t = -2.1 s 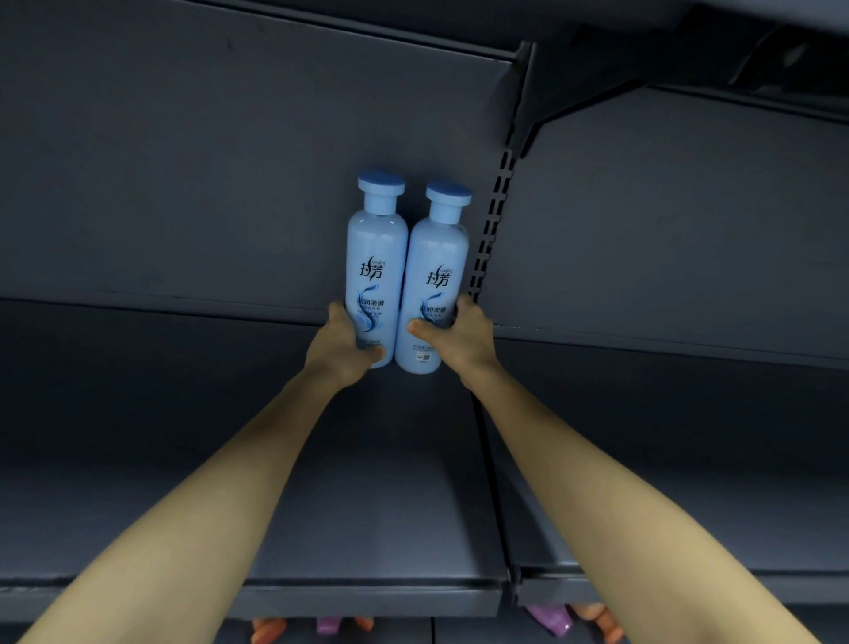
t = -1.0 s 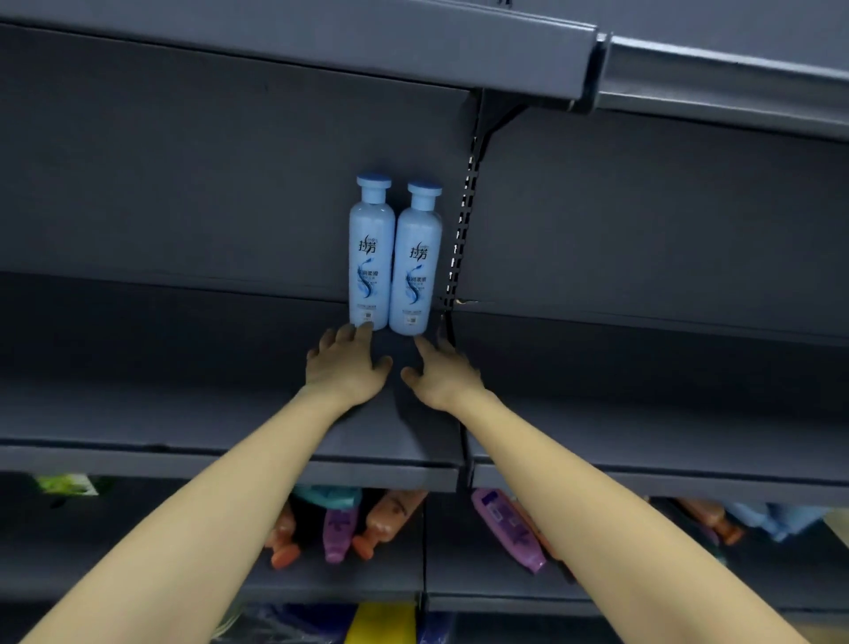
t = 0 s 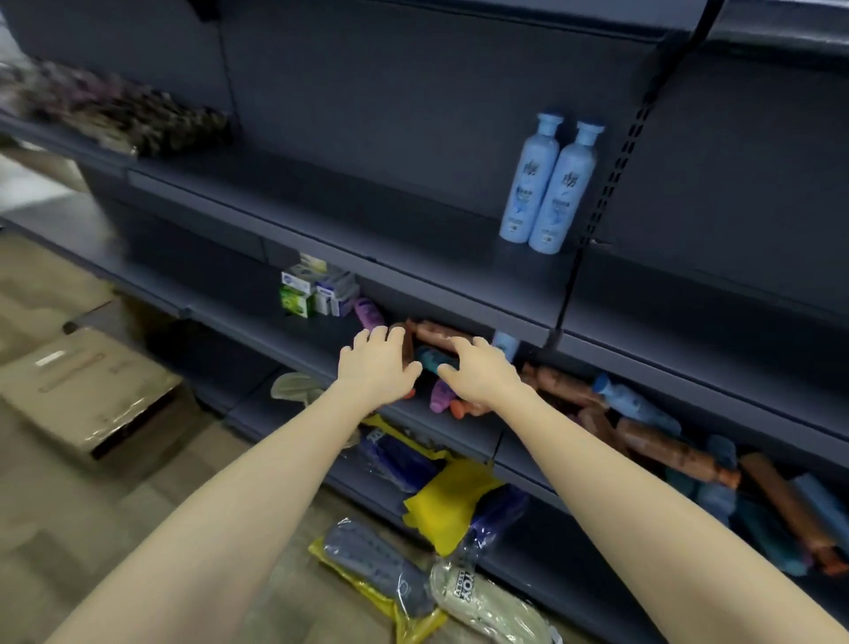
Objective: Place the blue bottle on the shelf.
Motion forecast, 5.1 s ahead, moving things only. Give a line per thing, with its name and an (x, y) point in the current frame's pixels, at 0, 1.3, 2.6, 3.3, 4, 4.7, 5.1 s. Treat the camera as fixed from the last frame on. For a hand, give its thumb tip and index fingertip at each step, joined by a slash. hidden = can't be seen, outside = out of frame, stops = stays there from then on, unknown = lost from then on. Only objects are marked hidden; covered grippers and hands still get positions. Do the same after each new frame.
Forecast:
orange shampoo bottle: (471, 405) (471, 405) (471, 405) (471, 405) (505, 391) (532, 403) (533, 404)
left hand: (418, 359)/(399, 327) (260, 406)/(242, 386) (484, 414)/(466, 397) (481, 422)/(468, 395) (472, 416)/(465, 397) (512, 442)/(503, 428) (513, 420)/(511, 432)
right hand: (439, 363)/(452, 338) (309, 403)/(328, 381) (498, 416)/(503, 406) (490, 426)/(497, 415) (494, 421)/(495, 419) (513, 418)/(541, 414) (531, 419)/(550, 403)

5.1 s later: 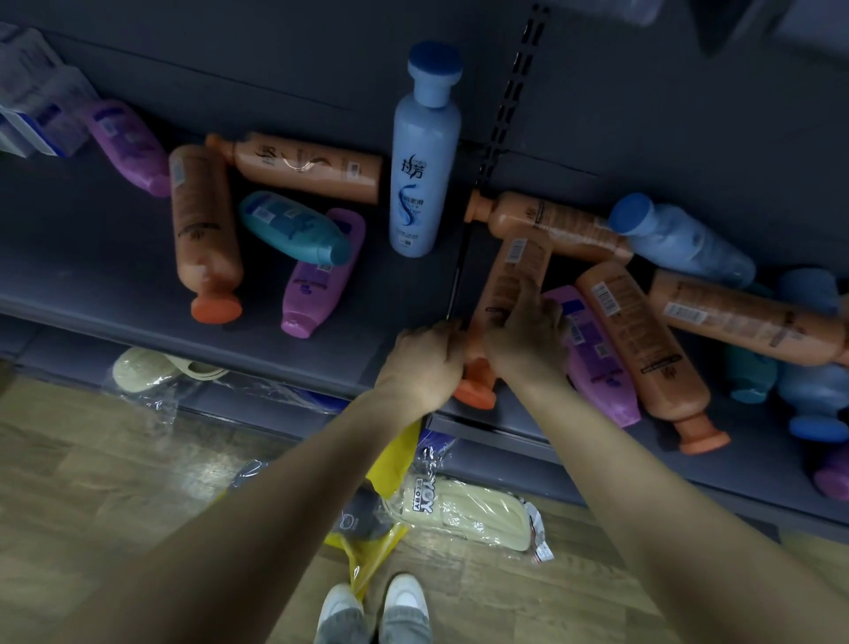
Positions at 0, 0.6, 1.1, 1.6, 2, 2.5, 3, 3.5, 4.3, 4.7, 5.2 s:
light blue shampoo bottle: (424, 155) (424, 155) (424, 155) (418, 162) (422, 174) (424, 214) (444, 292) hidden hidden hidden hidden
orange shampoo bottle: (505, 308) (483, 312) stops
left hand: (460, 330)/(459, 345) (426, 282)/(419, 247) (408, 230)/(400, 201) (419, 226)/(414, 205) (416, 235)/(415, 205) (403, 291)/(398, 257) (416, 385)/(407, 290) outside/(412, 465) unknown
right hand: (496, 313)/(530, 271) (447, 263)/(458, 220) (420, 219)/(452, 181) (404, 206)/(437, 173) (391, 206)/(443, 174) (398, 263)/(445, 205) (392, 362)/(456, 267) outside/(456, 458) unknown

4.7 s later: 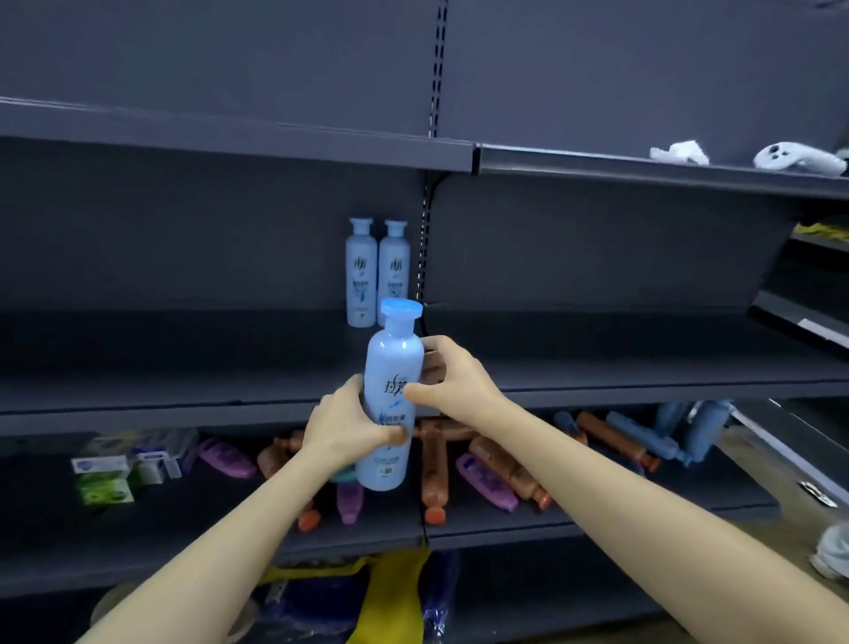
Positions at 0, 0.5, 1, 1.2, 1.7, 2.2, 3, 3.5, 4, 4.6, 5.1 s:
light blue shampoo bottle: (391, 396) (370, 324) (379, 306) (387, 298) (397, 295) (383, 292) (370, 288) (359, 282) stops
left hand: (406, 434)/(383, 394) (386, 356)/(370, 323) (392, 337)/(376, 309) (401, 328)/(384, 302) (407, 327)/(388, 299) (394, 325)/(378, 298) (377, 336)/(364, 298) (367, 329)/(353, 292) stops
right hand: (405, 386)/(409, 346) (374, 316)/(386, 289) (364, 311)/(386, 286) (372, 306)/(388, 286) (381, 307)/(399, 285) (371, 303)/(387, 280) (360, 321)/(373, 304) (349, 314)/(363, 298) (349, 310)/(362, 295) stops

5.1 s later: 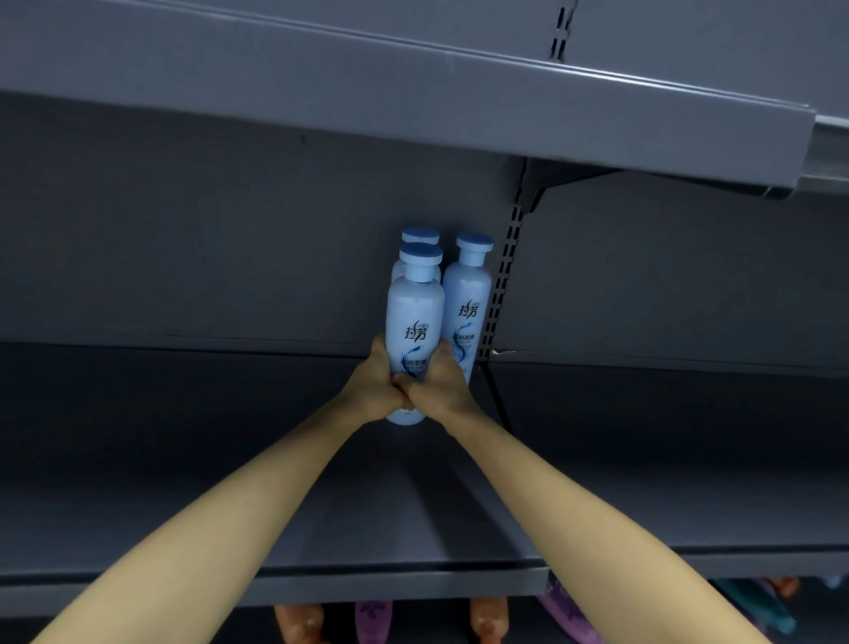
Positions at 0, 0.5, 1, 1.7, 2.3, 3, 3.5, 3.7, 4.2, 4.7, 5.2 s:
left hand: (414, 402)/(399, 332) (417, 403)/(401, 332) (420, 401)/(401, 341) (412, 448)/(398, 422) (516, 609)/(471, 539) outside outside outside outside outside outside
right hand: (402, 377)/(416, 350) (401, 378)/(414, 349) (400, 378)/(412, 356) (436, 467)/(448, 436) (568, 638)/(560, 564) outside outside outside unknown

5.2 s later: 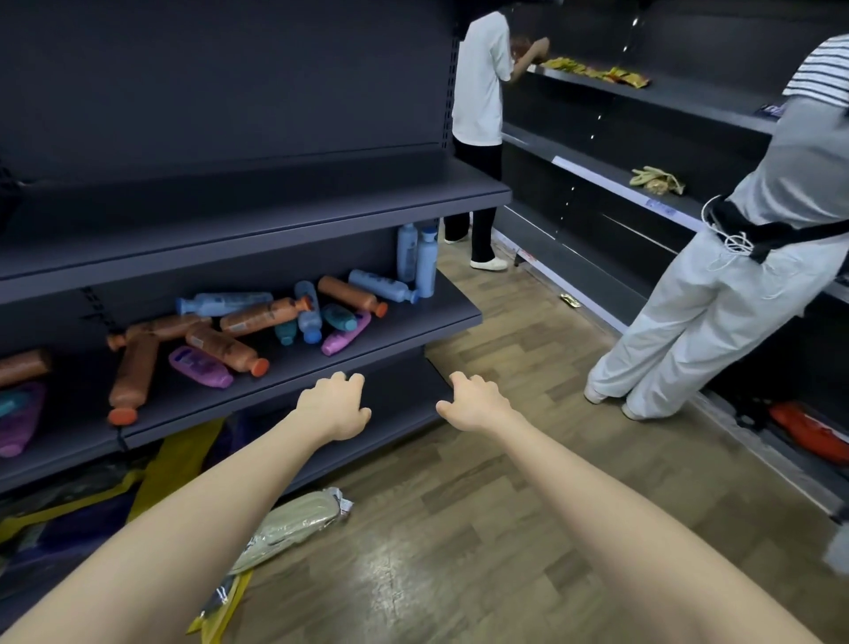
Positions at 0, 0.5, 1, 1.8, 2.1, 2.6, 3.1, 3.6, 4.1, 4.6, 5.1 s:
left hand: (368, 406)/(356, 379) (384, 405)/(375, 384) (348, 368)/(340, 356) (329, 363)/(318, 355) (329, 364)/(314, 360) (315, 357)/(300, 352) (314, 354)/(302, 338) (317, 355)/(300, 331) (322, 356)/(306, 336) (317, 352)/(315, 340) (319, 349)/(320, 324)
right hand: (443, 401)/(454, 385) (444, 404)/(455, 393) (390, 362)/(401, 355) (372, 348)/(380, 344) (358, 345)/(362, 340) (323, 344)/(327, 335) (316, 342)/(320, 334) (317, 350)/(313, 341) (322, 348)/(320, 340) (322, 341)/(319, 325) (322, 340)/(321, 332)

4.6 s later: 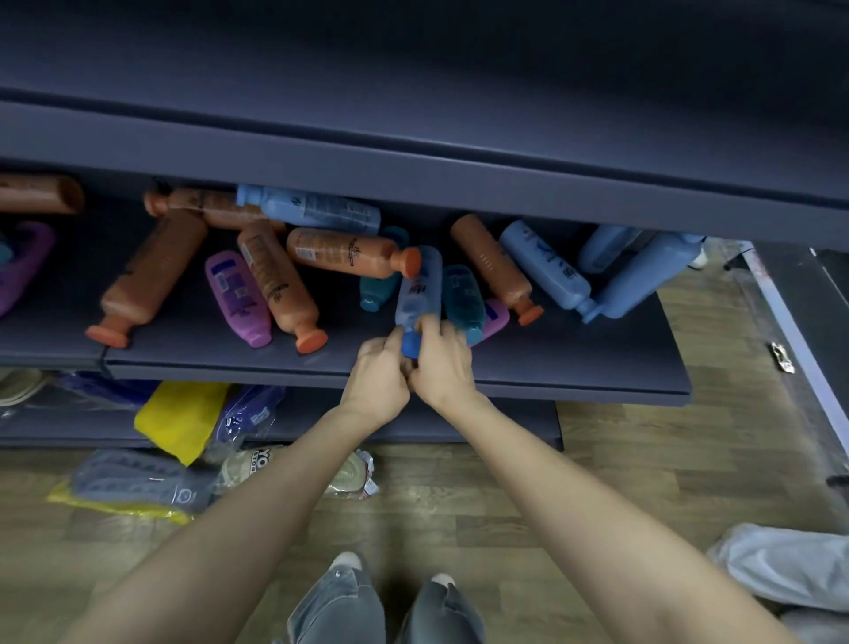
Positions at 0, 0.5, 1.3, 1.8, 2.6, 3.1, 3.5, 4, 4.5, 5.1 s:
light blue shampoo bottle: (419, 297) (426, 318) (387, 355) (348, 366) (144, 317) hidden hidden hidden hidden hidden
left hand: (395, 372)/(404, 342) (398, 383)/(420, 332) (323, 390)/(342, 347) (274, 400)/(292, 357) (272, 580)/(242, 345) unknown
right hand: (411, 358)/(420, 322) (410, 370)/(415, 349) (384, 349)/(403, 322) (324, 309)/(353, 299) unknown

